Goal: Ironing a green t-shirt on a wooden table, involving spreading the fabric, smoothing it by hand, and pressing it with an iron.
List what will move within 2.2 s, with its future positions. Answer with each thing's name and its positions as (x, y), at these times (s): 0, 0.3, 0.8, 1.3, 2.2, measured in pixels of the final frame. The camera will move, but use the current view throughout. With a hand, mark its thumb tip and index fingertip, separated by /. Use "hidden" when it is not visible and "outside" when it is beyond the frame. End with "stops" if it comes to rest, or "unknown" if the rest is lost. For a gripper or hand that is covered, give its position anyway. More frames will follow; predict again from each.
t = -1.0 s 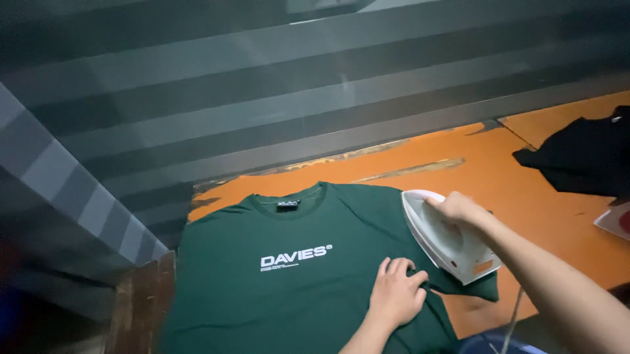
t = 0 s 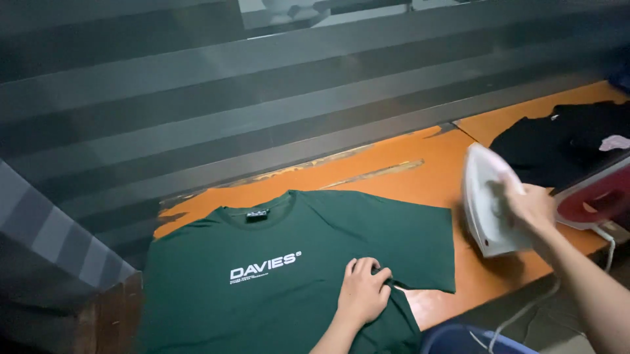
white clothes iron: (495, 204) (516, 200) (526, 220) (494, 234) (494, 234)
green Davies t-shirt: (271, 287) (271, 289) (273, 301) (276, 307) (358, 283)
left hand: (384, 283)/(386, 280) (384, 283)/(386, 277) (382, 303)/(388, 278) (189, 340)/(181, 315) (311, 318)/(306, 290)
right hand: (504, 174)/(502, 200) (548, 200)/(528, 212) (511, 237)/(544, 256) (350, 264)/(367, 243) (325, 245)/(327, 232)

